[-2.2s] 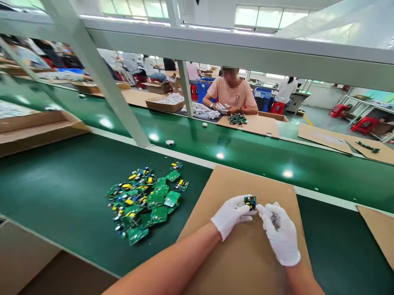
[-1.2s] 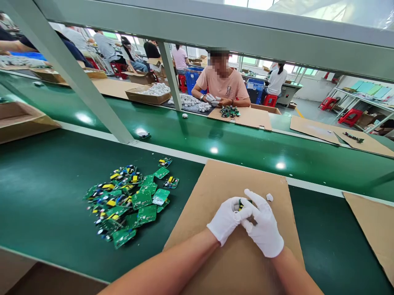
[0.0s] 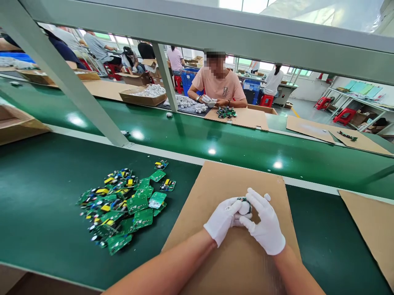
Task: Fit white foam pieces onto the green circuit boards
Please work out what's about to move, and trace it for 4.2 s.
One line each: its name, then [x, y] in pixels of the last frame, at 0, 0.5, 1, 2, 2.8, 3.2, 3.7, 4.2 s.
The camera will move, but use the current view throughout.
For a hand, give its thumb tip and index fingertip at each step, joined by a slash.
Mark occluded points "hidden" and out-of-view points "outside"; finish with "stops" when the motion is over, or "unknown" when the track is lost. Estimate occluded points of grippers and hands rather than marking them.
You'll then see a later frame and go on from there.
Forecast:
green circuit board: [245, 205] [244, 206] [248, 208] [246, 215] [246, 208] [247, 206] stops
small white foam piece: [244, 208] [249, 208] [254, 208] hidden hidden hidden hidden hidden
left hand: [244, 201]/[247, 210] [251, 209]/[246, 214] [247, 205]/[254, 206] [246, 208]/[248, 212] [252, 211]/[255, 212] [250, 208]/[254, 210] [249, 207]/[251, 211] [252, 208]/[256, 210]
right hand: [244, 214]/[246, 196] [243, 216]/[241, 200] [257, 203]/[249, 192] [248, 208]/[240, 200] [248, 207]/[240, 201] [252, 205]/[242, 199] [243, 214]/[240, 200] [250, 205]/[242, 199]

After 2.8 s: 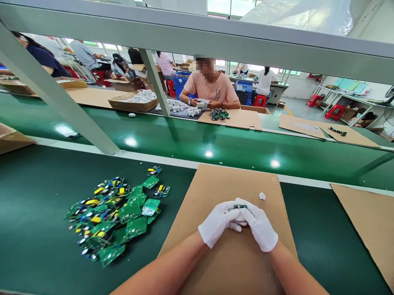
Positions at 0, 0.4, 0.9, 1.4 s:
right hand: [242, 207]/[234, 201] [245, 205]/[236, 200] [237, 214]/[234, 201] [244, 205]/[236, 200]

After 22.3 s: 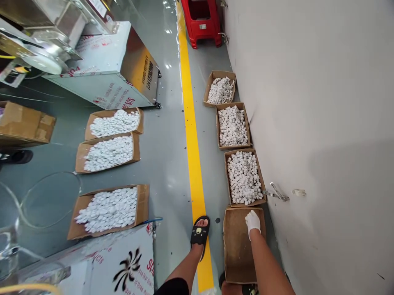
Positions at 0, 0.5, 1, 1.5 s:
cardboard box of white foam pieces: [244, 177] [243, 190] [241, 202] [239, 214]

